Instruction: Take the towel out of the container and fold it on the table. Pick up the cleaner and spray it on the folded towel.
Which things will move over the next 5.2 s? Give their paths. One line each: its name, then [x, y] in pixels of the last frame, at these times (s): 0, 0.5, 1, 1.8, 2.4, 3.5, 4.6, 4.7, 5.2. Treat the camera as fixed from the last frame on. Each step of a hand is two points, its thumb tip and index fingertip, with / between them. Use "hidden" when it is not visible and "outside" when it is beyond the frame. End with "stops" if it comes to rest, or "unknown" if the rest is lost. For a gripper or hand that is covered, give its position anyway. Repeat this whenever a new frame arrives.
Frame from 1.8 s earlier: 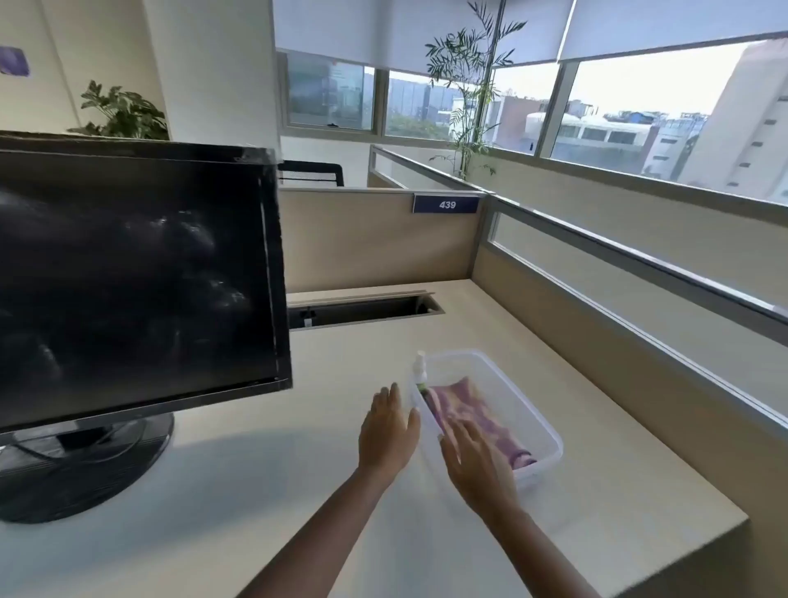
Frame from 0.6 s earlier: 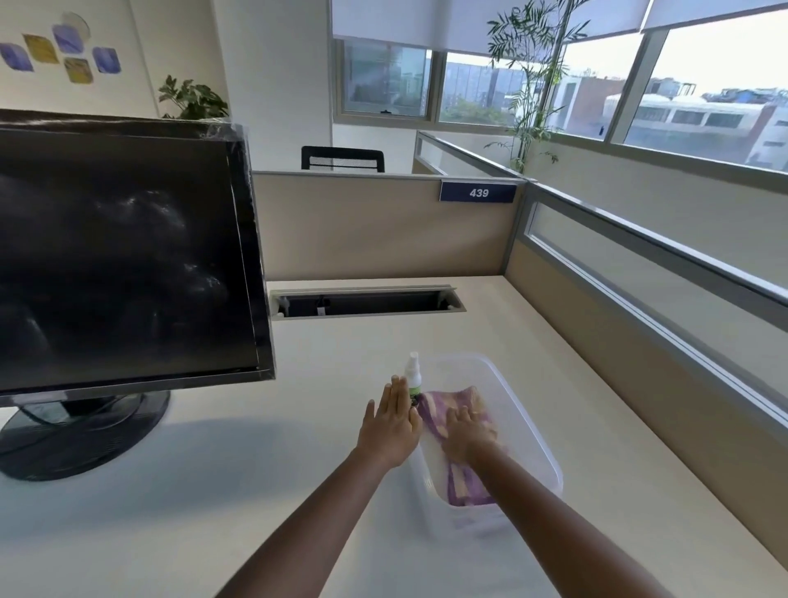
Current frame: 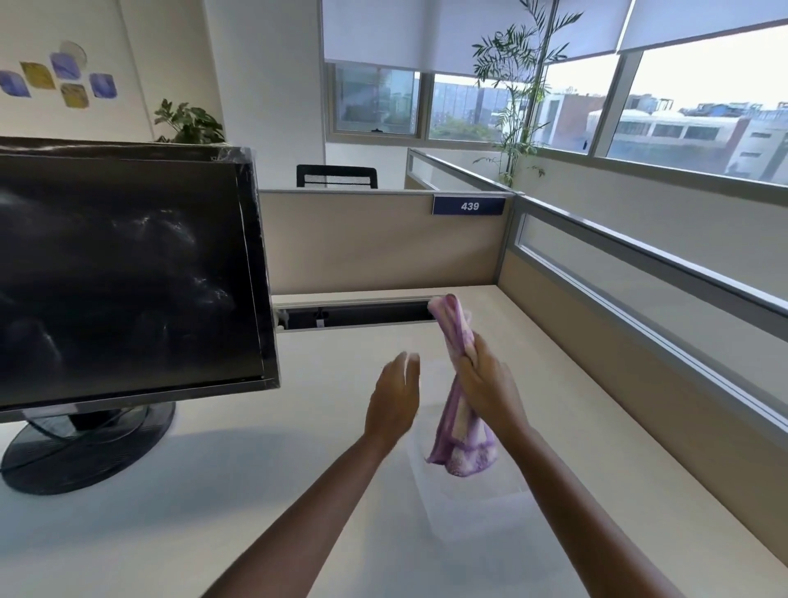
purple and cream patterned towel: [461, 392] [368, 385] [337, 466] [335, 474] [352, 477] [331, 483] [323, 478] [323, 477] [314, 478]
small white spray bottle: [413, 384] [413, 384] [413, 384] [413, 384] [413, 390] [392, 364] [368, 430] [367, 433] [370, 463]
left hand: [413, 358]/[412, 358] [348, 318]/[363, 332] [311, 403]/[314, 419] [325, 464]/[314, 432] [331, 441]/[323, 407] [407, 388]/[378, 361] [288, 451]/[289, 458] [287, 451]/[289, 458] [280, 452]/[282, 458]
right hand: [462, 343]/[458, 340] [364, 368]/[374, 320] [357, 410]/[360, 385] [335, 469]/[341, 439] [410, 372]/[409, 353] [408, 328]/[401, 309] [363, 435]/[357, 405] [362, 436]/[356, 406] [354, 432]/[355, 419]

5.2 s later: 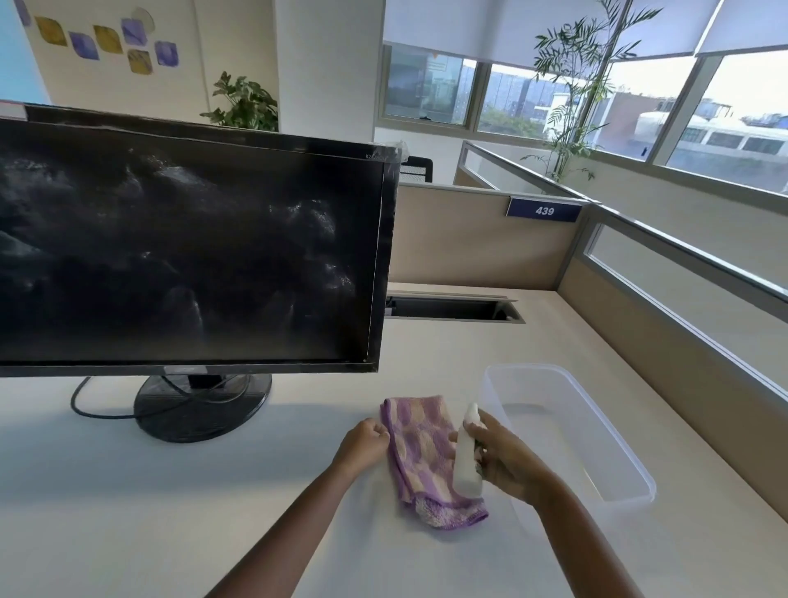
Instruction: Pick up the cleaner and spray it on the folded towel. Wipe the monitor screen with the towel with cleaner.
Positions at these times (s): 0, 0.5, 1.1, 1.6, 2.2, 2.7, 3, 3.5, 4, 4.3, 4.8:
purple and cream patterned towel: [427, 461] [427, 459] [427, 458] [422, 458] [432, 461] [423, 456] [405, 454] [406, 459] [417, 446] [422, 442] [233, 429]
small white spray bottle: [468, 454] [469, 459] [473, 472] [451, 493] [491, 446] [491, 440] [491, 451] [496, 457] stops
left hand: [382, 432]/[384, 437] [395, 441]/[398, 446] [391, 438]/[395, 444] [386, 444]/[390, 450] [400, 453]/[396, 452] [397, 453]/[380, 432] [377, 449]/[360, 430] [380, 456]/[372, 450] [382, 417]/[387, 405] [415, 393]/[404, 368] [281, 341]/[288, 339]
right hand: [461, 424]/[456, 411] [456, 473]/[457, 432] [464, 483]/[461, 439] [447, 504]/[436, 461] [472, 447]/[489, 425] [472, 434]/[485, 424] [473, 445]/[488, 428] [486, 508]/[494, 489] [448, 449]/[444, 435] [429, 387]/[421, 379] [217, 443]/[262, 354]

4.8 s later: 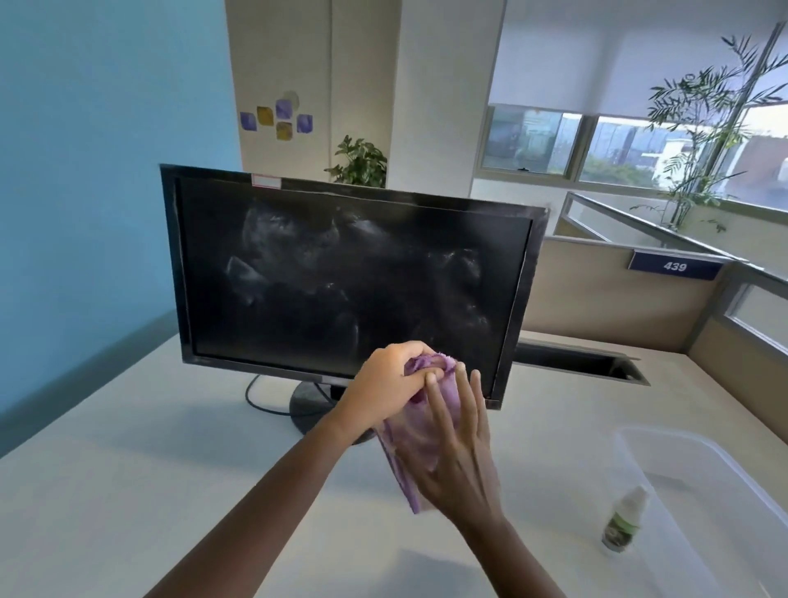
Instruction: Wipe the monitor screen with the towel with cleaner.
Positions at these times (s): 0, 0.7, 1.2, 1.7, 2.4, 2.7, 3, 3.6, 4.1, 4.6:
purple and cream patterned towel: [419, 425] [300, 351] [304, 235] [302, 222] [210, 227] [260, 240] [240, 236] [222, 240] [230, 313] [224, 282]
left hand: [441, 361]/[443, 361] [225, 284]/[234, 272] [203, 186]/[200, 161] [181, 158]/[195, 165] [126, 126]/[176, 173] [105, 133]/[188, 156] [98, 134]/[186, 156] [103, 138]/[188, 157] [160, 175]/[168, 151] [143, 216]/[160, 196]
right hand: [387, 438]/[428, 370] [314, 315]/[329, 275] [310, 206]/[325, 173] [294, 180]/[320, 156] [179, 199]/[196, 162] [248, 207]/[276, 179] [238, 192]/[279, 186] [210, 201]/[240, 181] [213, 314]/[198, 281] [208, 274]/[203, 239]

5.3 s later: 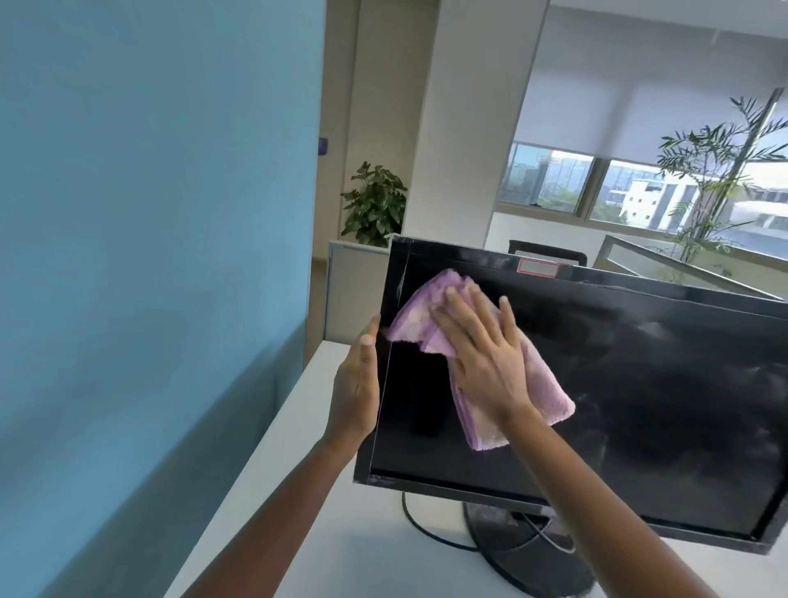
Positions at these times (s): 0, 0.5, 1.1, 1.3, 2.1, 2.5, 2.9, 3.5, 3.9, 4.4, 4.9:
purple and cream patterned towel: [483, 360] [462, 475] [549, 338] [525, 384] [594, 340] [538, 426] [548, 460] [577, 414] [547, 466] [565, 366] [705, 376]
left hand: [368, 330]/[376, 306] [375, 349]/[376, 323] [463, 294]/[453, 253] [461, 288]/[453, 248] [499, 274]/[490, 238] [499, 282]/[490, 243] [501, 285]/[487, 243] [509, 284]/[485, 249] [524, 274]/[490, 250] [578, 256]/[534, 259] [606, 274]/[549, 259]
right hand: [449, 336]/[439, 296] [442, 487]/[409, 453] [511, 313]/[520, 267] [484, 373]/[481, 328] [561, 327]/[560, 284] [510, 423]/[497, 383] [539, 450]/[496, 426] [549, 411]/[543, 370] [524, 459]/[500, 426] [530, 333]/[529, 295] [709, 356]/[741, 322]

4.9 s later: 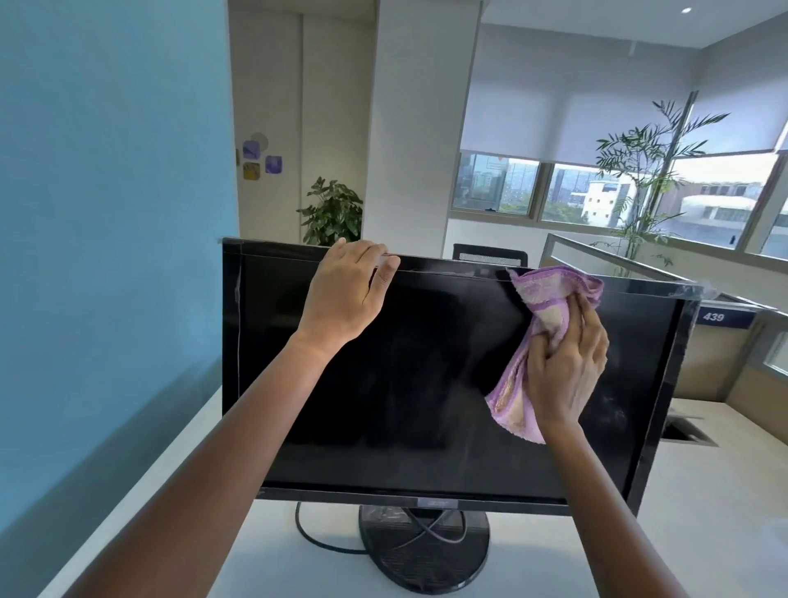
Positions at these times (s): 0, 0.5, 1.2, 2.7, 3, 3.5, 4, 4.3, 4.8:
purple and cream patterned towel: [545, 351] [428, 377] [626, 369] [511, 374] [538, 374] [577, 461] [589, 348] [606, 376] [563, 489]
left hand: [399, 257]/[386, 249] [437, 266]/[411, 254] [485, 280]/[452, 261] [508, 285]/[490, 263] stops
right hand: [545, 332]/[574, 297] [390, 347]/[388, 326] [636, 333]/[663, 309] [480, 339]/[496, 305] [533, 346]/[559, 319] [603, 442]/[636, 448] [620, 309]/[661, 306] [621, 340]/[663, 332] [595, 470]/[626, 483]

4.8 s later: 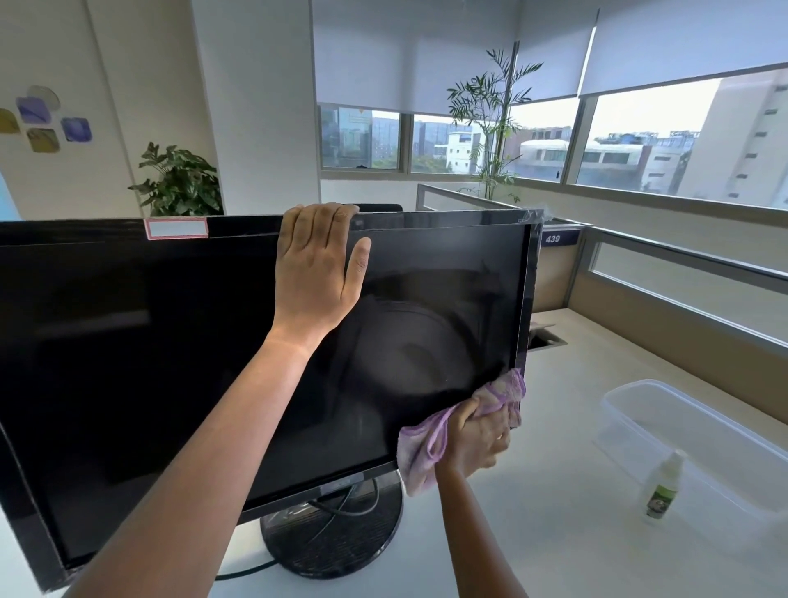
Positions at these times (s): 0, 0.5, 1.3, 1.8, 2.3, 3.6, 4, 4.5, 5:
purple and cream patterned towel: [456, 425] [430, 374] [470, 358] [366, 394] [452, 374] [480, 323] [403, 317] [419, 312] [494, 301]
left hand: [361, 231]/[341, 213] [357, 232]/[339, 212] [308, 243]/[291, 207] [307, 254]/[279, 204] [306, 254]/[278, 209] [305, 252]/[277, 217] [311, 235]/[280, 220] [306, 231]/[277, 220] [359, 231]/[326, 219]
right hand: [478, 401]/[505, 402] [444, 333]/[479, 321] [461, 329]/[484, 304] [332, 369]/[349, 329] [433, 356]/[445, 321] [469, 295]/[490, 260] [370, 286]/[391, 246] [388, 294]/[391, 252] [482, 268]/[508, 240]

